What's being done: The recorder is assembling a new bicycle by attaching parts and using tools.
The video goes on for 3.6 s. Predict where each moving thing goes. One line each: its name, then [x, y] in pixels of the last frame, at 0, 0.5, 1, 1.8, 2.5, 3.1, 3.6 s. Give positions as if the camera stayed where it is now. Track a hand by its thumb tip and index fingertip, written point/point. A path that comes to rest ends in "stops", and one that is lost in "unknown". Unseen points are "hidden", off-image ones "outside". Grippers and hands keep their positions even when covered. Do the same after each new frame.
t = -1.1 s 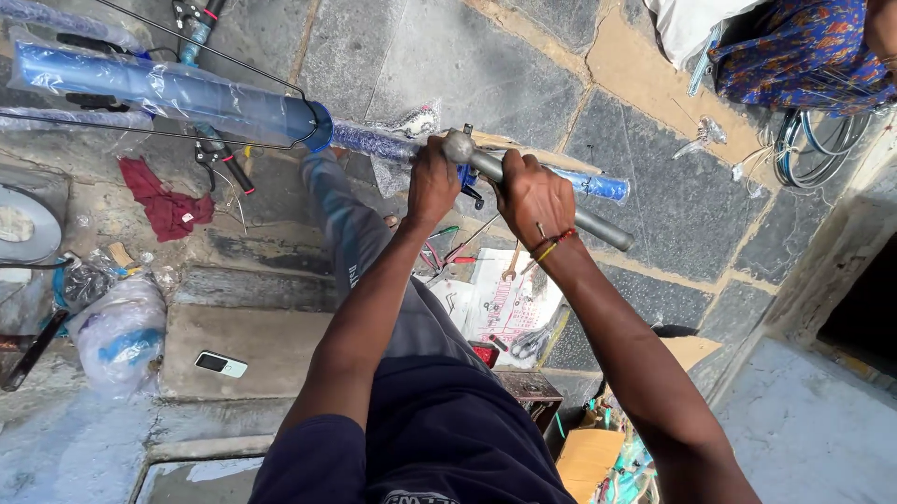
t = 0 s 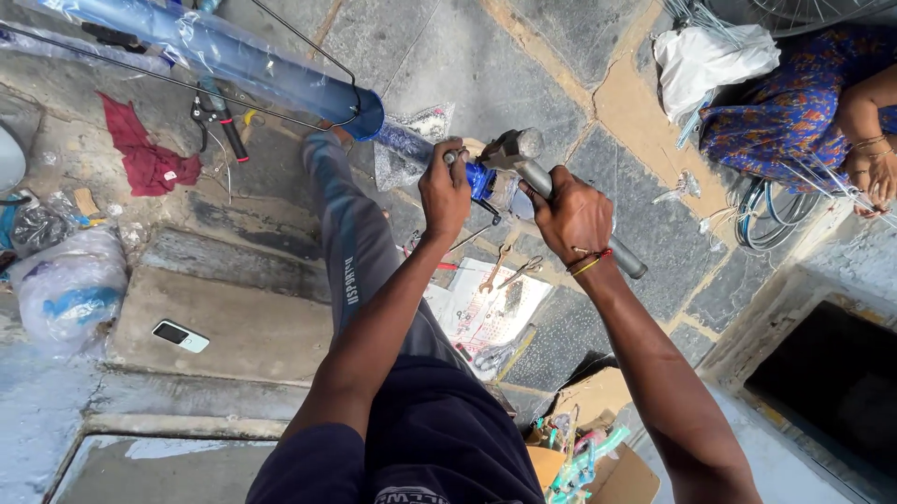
hammer with grey metal handle: [563, 196] [561, 187] [520, 173] [541, 161] [534, 154] [535, 153] [542, 169]
right hand: [532, 191]/[554, 195] [532, 186]/[554, 182] [509, 173]/[520, 162] [511, 162]/[531, 149] [502, 149]/[513, 133] [506, 137]/[510, 129] [514, 163]/[526, 160]

